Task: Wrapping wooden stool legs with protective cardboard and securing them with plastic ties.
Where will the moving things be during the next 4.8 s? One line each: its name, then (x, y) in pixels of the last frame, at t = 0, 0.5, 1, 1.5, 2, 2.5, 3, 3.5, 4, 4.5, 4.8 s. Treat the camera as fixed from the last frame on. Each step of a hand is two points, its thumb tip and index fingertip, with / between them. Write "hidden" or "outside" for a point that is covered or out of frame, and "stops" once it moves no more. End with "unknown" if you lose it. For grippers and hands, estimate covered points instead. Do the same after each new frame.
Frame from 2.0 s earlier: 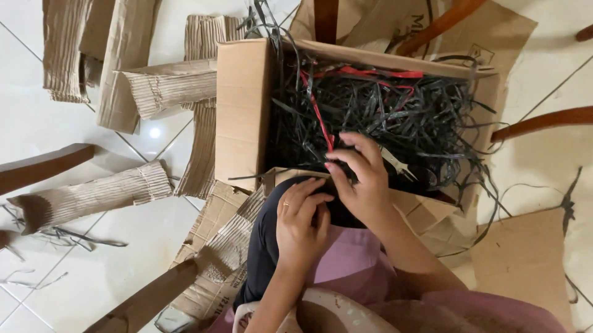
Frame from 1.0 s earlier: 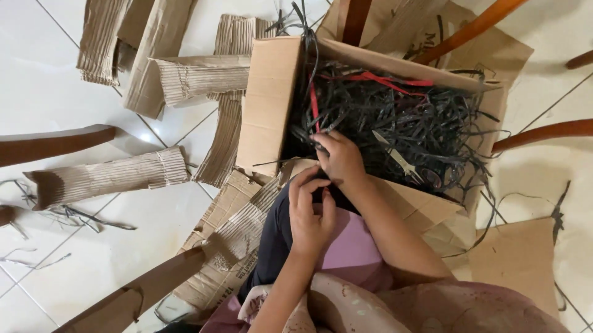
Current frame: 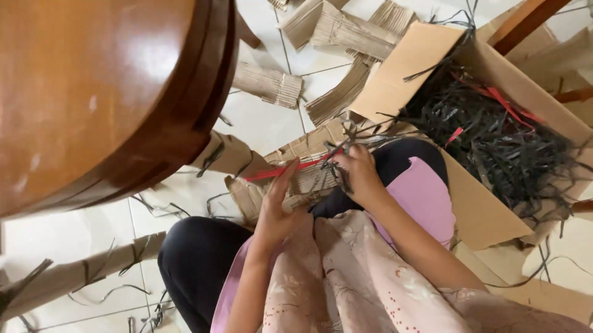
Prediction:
red plastic tie: (295, 166) (246, 197) (243, 208) (241, 180) (235, 155) (227, 131) (239, 112) (189, 149) (201, 170) (217, 162) (206, 159)
tangle of black plastic ties: (357, 143) (320, 175) (224, 167) stops
left hand: (300, 209)/(299, 162) (274, 219)/(269, 180) (249, 208)/(246, 191) (254, 179)/(231, 169) (262, 156)/(234, 146) (245, 138)/(222, 137) (215, 162)/(201, 143) (195, 152)/(198, 145) (219, 177)/(229, 170) (236, 160)/(236, 160) (230, 159)/(232, 156)
right hand: (335, 171)/(331, 164) (289, 189)/(287, 179) (293, 186)/(283, 191) (251, 179)/(249, 161) (240, 156)/(238, 152) (224, 135)/(235, 133) (254, 107)/(259, 108) (253, 130)/(264, 137) (247, 152)/(242, 153) (253, 158)/(253, 160) (241, 162)/(241, 163)

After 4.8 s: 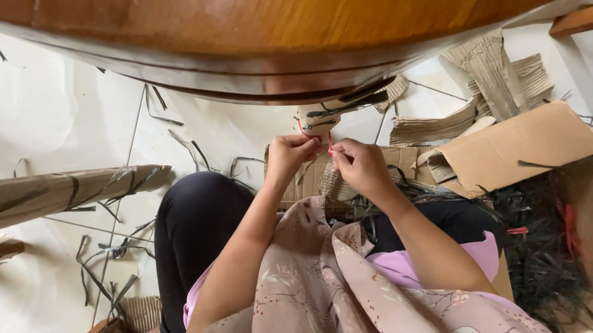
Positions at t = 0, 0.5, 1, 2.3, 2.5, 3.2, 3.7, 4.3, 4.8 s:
red plastic tie: (320, 140) (323, 140) (313, 142) (328, 127) (329, 128) (333, 133) (329, 134) (331, 133) (335, 136)
left hand: (316, 142)/(316, 139) (323, 141)/(320, 140) (320, 151)/(317, 149) (316, 141)/(322, 145) (320, 145)/(327, 149) (323, 142)/(323, 138) (329, 134)/(327, 138) (328, 140)/(327, 141) (325, 135)/(327, 140)
right hand: (334, 155)/(332, 155) (323, 151)/(318, 154) (318, 138)/(325, 139) (331, 123)/(339, 135) (333, 122)/(340, 135) (342, 137)/(339, 139) (331, 145)/(332, 138) (331, 132)/(331, 132) (335, 137)/(330, 139)

